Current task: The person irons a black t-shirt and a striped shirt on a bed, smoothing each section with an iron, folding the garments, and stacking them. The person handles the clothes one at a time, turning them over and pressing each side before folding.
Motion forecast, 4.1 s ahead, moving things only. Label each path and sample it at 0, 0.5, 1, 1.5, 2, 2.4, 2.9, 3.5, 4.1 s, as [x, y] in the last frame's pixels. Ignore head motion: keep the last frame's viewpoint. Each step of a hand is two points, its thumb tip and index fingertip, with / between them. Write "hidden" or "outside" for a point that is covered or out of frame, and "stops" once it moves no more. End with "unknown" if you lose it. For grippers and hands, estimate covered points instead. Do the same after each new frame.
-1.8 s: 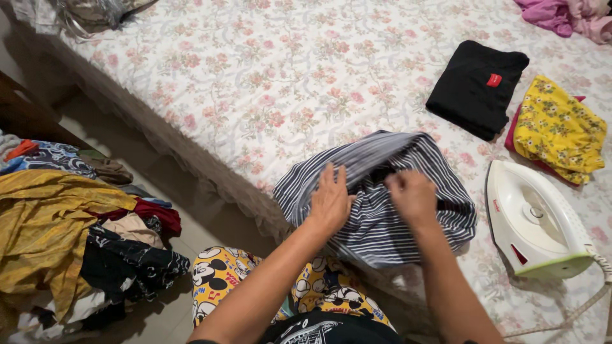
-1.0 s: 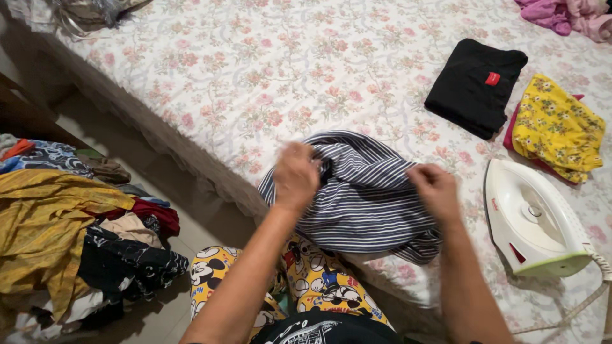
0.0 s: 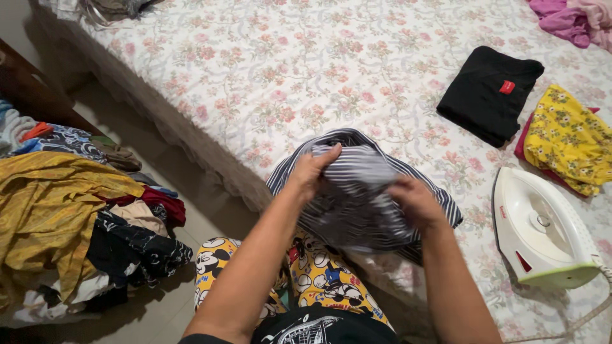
navy and white striped sleeveless shirt: [361, 191] [359, 196] [367, 192] [368, 197] [369, 199] [385, 193] [392, 183] [384, 153] [374, 185]
left hand: [336, 149]/[338, 160] [353, 174]/[358, 156] [315, 144]/[311, 118] [320, 155]/[322, 133] [391, 178]/[399, 150] [369, 192]/[362, 188] [392, 118]/[393, 121] [286, 75]/[292, 77] [406, 157]/[390, 126]
right hand: [391, 190]/[387, 185] [405, 175]/[395, 179] [446, 160]/[447, 154] [452, 160]/[458, 148] [401, 180]/[406, 160] [491, 139]/[491, 142] [359, 181]/[385, 155] [490, 167]/[487, 155] [410, 144]/[407, 147]

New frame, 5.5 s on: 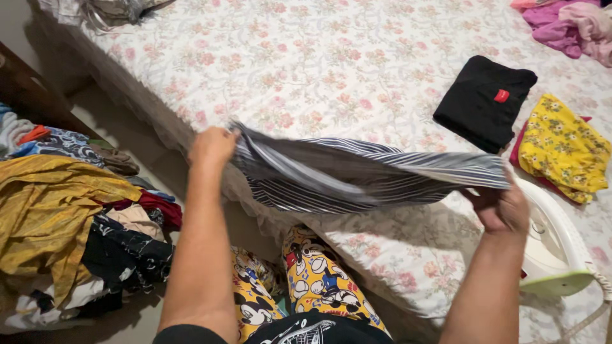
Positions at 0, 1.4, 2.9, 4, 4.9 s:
navy and white striped sleeveless shirt: [361, 178] [341, 152] [396, 62] [360, 146] [360, 146]
white and green iron: [547, 235] [547, 235] [547, 235] [526, 235] [301, 103]
left hand: [239, 130]/[228, 138] [220, 179]/[222, 169] [221, 53]/[228, 59] [304, 173]/[295, 152] [264, 156]/[257, 160]
right hand: [493, 172]/[477, 166] [456, 236]/[449, 229] [538, 141]/[537, 142] [538, 222]/[552, 218] [316, 94]/[326, 86]

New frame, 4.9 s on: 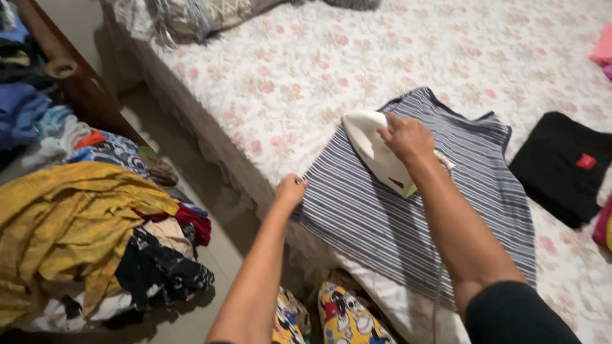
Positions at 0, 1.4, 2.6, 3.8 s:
navy and white striped sleeveless shirt: [435, 196] [435, 196] [414, 187] [406, 186]
white and green iron: [384, 153] [337, 194] [484, 288] [537, 262]
left hand: [307, 182]/[298, 184] [293, 184]/[290, 193] [305, 150]/[300, 153] [282, 180]/[286, 176]
right hand: [379, 131]/[389, 124] [332, 177]/[338, 166] [500, 296]/[503, 270] [529, 248]/[545, 235]

